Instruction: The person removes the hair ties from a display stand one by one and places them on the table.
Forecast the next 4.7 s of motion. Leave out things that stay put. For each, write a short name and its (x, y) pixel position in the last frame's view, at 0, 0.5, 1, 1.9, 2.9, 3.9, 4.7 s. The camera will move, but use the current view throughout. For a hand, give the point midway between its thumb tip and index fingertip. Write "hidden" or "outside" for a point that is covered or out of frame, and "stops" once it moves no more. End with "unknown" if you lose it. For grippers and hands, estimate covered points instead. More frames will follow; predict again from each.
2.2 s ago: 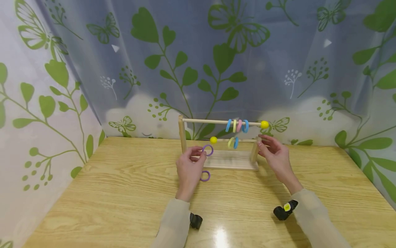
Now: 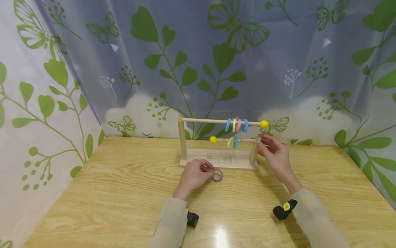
left hand: (213, 169) (213, 169) (215, 161) (222, 151) (228, 145) (231, 143) (231, 143)

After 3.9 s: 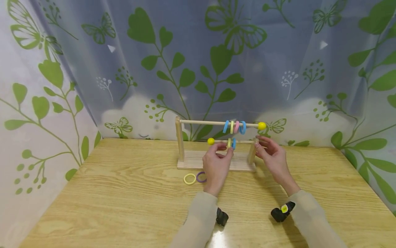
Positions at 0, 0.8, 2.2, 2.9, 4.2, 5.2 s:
yellow hair tie: (230, 143) (229, 143) (220, 142) (215, 142) (206, 141) (201, 146)
left hand: (229, 145) (229, 144) (220, 143) (215, 143) (207, 143) (199, 145)

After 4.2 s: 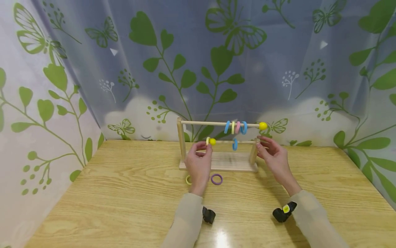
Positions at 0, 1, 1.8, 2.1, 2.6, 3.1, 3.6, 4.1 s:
yellow hair tie: (208, 142) (203, 147) (208, 154) (210, 155) (213, 158) (219, 161) (223, 166) (227, 170)
left hand: (208, 143) (200, 146) (203, 151) (206, 153) (210, 156) (214, 158) (219, 162) (222, 165)

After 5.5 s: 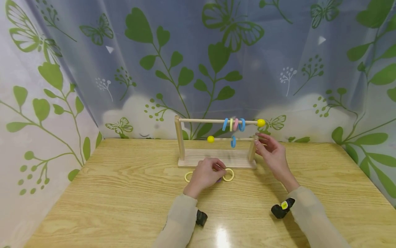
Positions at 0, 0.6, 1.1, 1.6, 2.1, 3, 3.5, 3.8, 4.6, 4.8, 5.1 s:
left hand: (224, 168) (223, 166) (225, 159) (226, 153) (228, 148) (234, 144) (234, 143) (234, 144) (234, 143) (232, 143) (229, 143)

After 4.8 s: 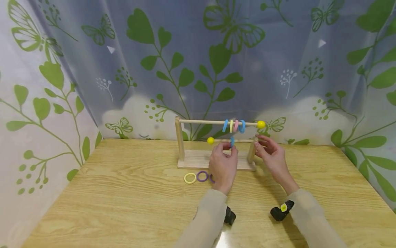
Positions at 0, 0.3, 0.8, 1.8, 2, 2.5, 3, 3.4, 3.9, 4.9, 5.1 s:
blue hair tie: (232, 142) (230, 141) (225, 141) (216, 140) (214, 140) (212, 139) (209, 140) (205, 140) (202, 143) (213, 155) (217, 157)
left hand: (232, 144) (229, 144) (225, 143) (216, 143) (215, 143) (211, 142) (207, 141) (205, 141) (200, 144) (210, 153) (213, 155)

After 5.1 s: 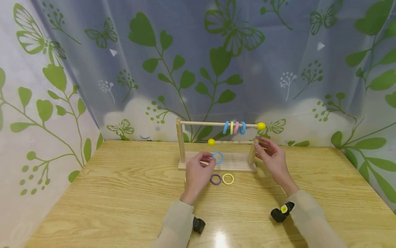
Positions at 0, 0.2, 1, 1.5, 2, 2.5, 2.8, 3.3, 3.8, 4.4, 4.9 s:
blue hair tie: (217, 158) (221, 160) (230, 165) (235, 167) (240, 173) (240, 177) stops
left hand: (213, 156) (216, 157) (225, 162) (231, 163) (235, 167) (236, 171) (236, 172) (235, 172) (231, 168) (222, 161) (217, 155)

